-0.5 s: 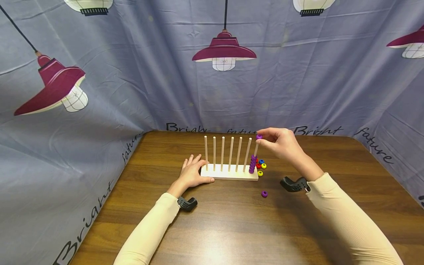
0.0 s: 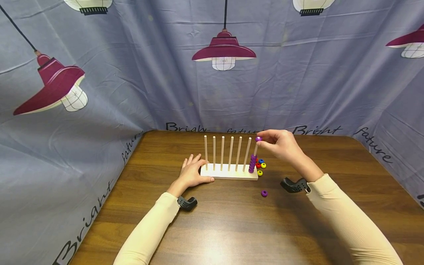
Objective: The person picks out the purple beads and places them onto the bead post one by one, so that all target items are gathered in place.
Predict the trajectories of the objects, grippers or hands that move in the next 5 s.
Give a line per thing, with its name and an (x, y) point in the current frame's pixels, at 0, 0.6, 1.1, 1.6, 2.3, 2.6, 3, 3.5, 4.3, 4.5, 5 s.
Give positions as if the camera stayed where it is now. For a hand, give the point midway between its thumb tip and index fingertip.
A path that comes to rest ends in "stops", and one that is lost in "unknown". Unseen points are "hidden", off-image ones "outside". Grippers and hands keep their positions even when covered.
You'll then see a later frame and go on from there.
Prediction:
purple bead: (258, 139) (255, 154) stops
right hand: (262, 140) (264, 141) (268, 145) (274, 157) (272, 175) (272, 180) (270, 185) (268, 192) (268, 196) stops

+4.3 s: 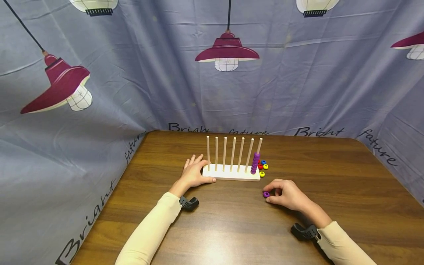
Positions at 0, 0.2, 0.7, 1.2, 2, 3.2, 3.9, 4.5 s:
purple bead: (266, 194) (266, 195) (266, 195) (267, 191) (268, 187) (270, 144) (266, 135) (263, 135)
right hand: (270, 197) (270, 197) (270, 197) (271, 193) (271, 187) (273, 146) (268, 137) (265, 136)

